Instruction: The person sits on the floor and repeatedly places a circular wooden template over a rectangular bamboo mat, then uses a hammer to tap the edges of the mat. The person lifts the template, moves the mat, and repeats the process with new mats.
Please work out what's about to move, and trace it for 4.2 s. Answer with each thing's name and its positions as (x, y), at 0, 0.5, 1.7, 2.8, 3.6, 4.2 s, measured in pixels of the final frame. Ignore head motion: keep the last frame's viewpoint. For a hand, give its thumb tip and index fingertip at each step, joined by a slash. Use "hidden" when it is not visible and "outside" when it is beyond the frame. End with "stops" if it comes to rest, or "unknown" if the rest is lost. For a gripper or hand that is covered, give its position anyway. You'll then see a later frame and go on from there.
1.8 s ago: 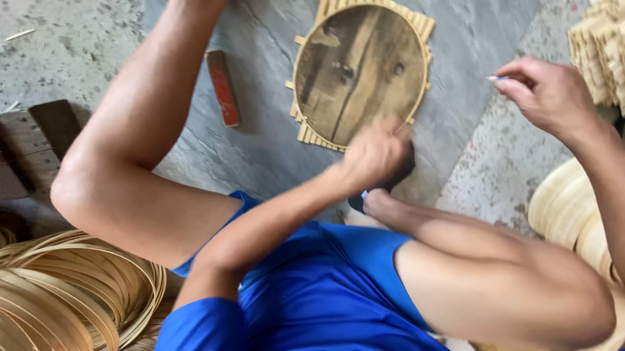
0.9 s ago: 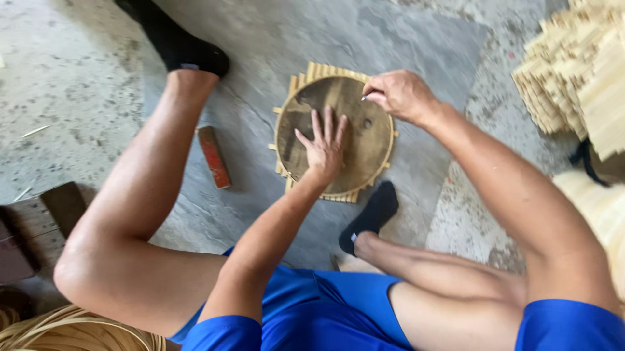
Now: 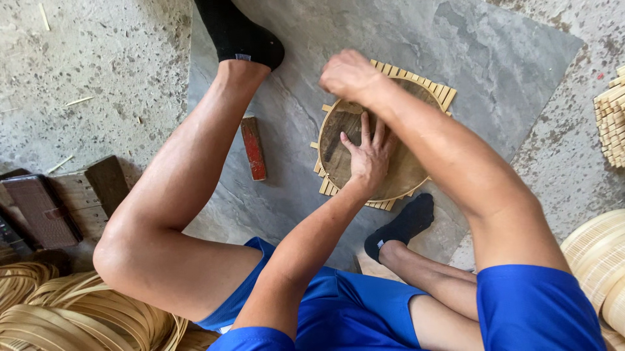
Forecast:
left hand: (382, 162)/(395, 129) (389, 180)/(399, 130) (378, 187)/(394, 135) (379, 160)/(393, 130) stops
right hand: (334, 85)/(336, 91) (381, 81)/(380, 79) (434, 170)/(434, 170) (307, 170)/(307, 161) (312, 185)/(312, 179) (343, 211)/(340, 202)

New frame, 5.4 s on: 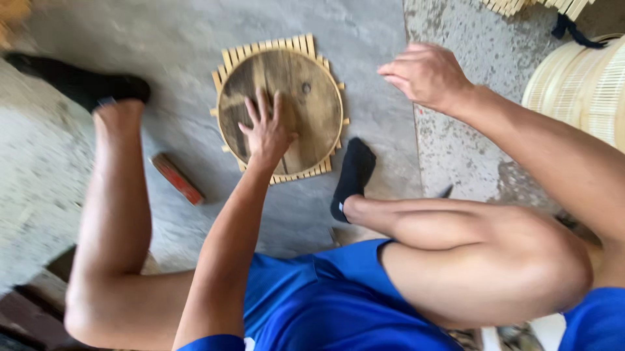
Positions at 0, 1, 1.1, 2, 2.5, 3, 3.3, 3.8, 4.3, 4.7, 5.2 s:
round wooden template: (280, 112) outside outside stops
slatted bamboo mat: (278, 110) (278, 110) (278, 110) (42, 5) outside outside stops
slatted bamboo mat: hidden hidden hidden hidden hidden outside outside outside (297, 81) (297, 132) (315, 125)
small blue and white pen: hidden (376, 69) (369, 86) (362, 109) (354, 145) hidden hidden hidden hidden hidden hidden
left hand: (297, 136)/(275, 90) outside outside/(183, 7) (32, 125)/(35, 111) outside (201, 1)/(210, 17) outside outside (249, 153)/(253, 139) (291, 189)/(295, 195) (236, 136)/(235, 128)
right hand: (386, 78)/(383, 76) (383, 54)/(378, 64) (375, 74)/(370, 82) (363, 92)/(355, 102) (342, 125)/(338, 132) (381, 114)/(380, 115) (384, 114)/(387, 114) (388, 117)/(391, 118) (414, 131)/(412, 132) (364, 129)/(362, 126) (344, 113)/(344, 111)

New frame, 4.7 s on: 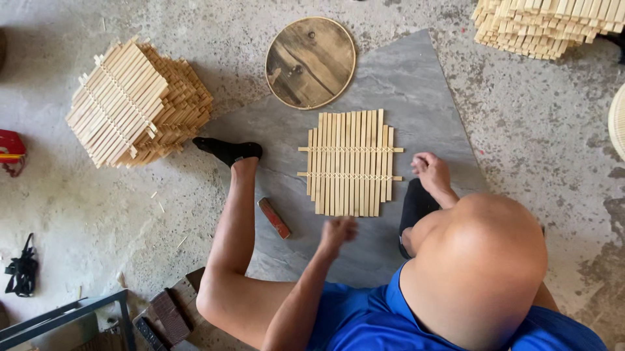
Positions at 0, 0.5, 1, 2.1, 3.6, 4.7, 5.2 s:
round wooden template: (311, 63) (311, 63) (311, 63) (337, 157) (344, 136) stops
slatted bamboo mat: (350, 163) (352, 154) (344, 135) stops
left hand: (348, 212)/(352, 219) (307, 173)/(308, 167) (298, 92)/(304, 96) (294, 162)/(298, 163) (295, 163)/(294, 165) (297, 160)/(297, 161) (300, 165)/(301, 167)
right hand: (416, 155)/(415, 153) (395, 144)/(397, 143) (400, 134)/(399, 136) (400, 137)/(397, 138) (402, 134)/(403, 135) (394, 133)/(398, 135) (397, 137)/(399, 137)

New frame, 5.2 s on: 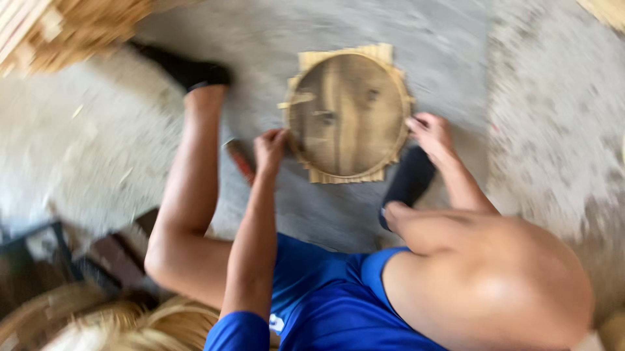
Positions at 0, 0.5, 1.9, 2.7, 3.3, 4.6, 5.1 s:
small blue and white pen: (414, 121) (424, 116) (429, 114) (427, 113) (427, 112) (458, 80) (311, 78)
left hand: (283, 132)/(283, 132) (289, 123)/(288, 122) (293, 124)/(293, 123) (293, 123)/(292, 122) (291, 124)/(291, 122) (351, 135)/(340, 94) (353, 124)/(345, 89)
right hand: (408, 120)/(410, 118) (419, 114)/(420, 115) (426, 110)/(425, 112) (422, 110)/(423, 111) (423, 110)/(424, 111) (453, 81)/(455, 78) (312, 78)/(312, 72)

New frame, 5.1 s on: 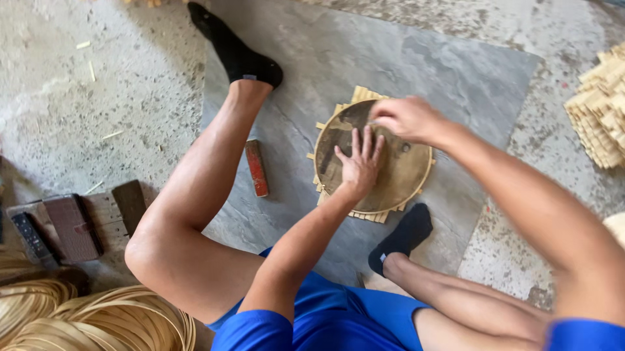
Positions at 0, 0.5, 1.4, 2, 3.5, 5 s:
small blue and white pen: (373, 121) hidden hidden (429, 162) hidden (362, 215)
left hand: (374, 169)/(380, 137) (378, 161)/(383, 138) (372, 166)/(382, 137) (368, 184)/(378, 135) (374, 163)/(382, 136) (373, 163)/(382, 130)
right hand: (376, 122)/(375, 116) (325, 117)/(323, 118) (399, 98)/(396, 95) (428, 162)/(430, 159) (305, 171)/(306, 164) (367, 224)/(360, 217)

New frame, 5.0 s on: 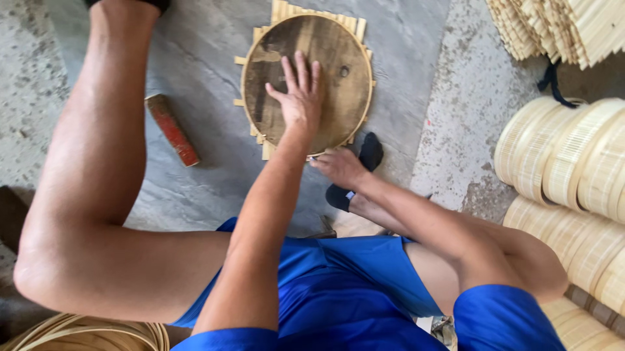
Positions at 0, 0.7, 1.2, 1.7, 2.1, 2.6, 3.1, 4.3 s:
round wooden template: (307, 85) (307, 85) (307, 85) (334, 33) outside stops
slatted bamboo mat: (305, 82) (305, 82) (305, 82) (305, 82) (305, 82) (317, 90) hidden hidden
small blue and white pen: (314, 160) (368, 111) (413, 82) (391, 77) (383, 102) (372, 112) (342, 137) (330, 119)
left hand: (313, 99)/(315, 57) (310, 122)/(311, 58) (289, 88)/(279, 50) (227, 21)/(229, 24) outside (244, 86)/(245, 90) outside outside
right hand: (322, 168)/(313, 162) (372, 114)/(368, 118) (423, 81)/(416, 83) (400, 66)/(388, 76) (388, 90)/(380, 100) (383, 107)/(371, 110) (347, 118)/(341, 130) (334, 110)/(327, 115)

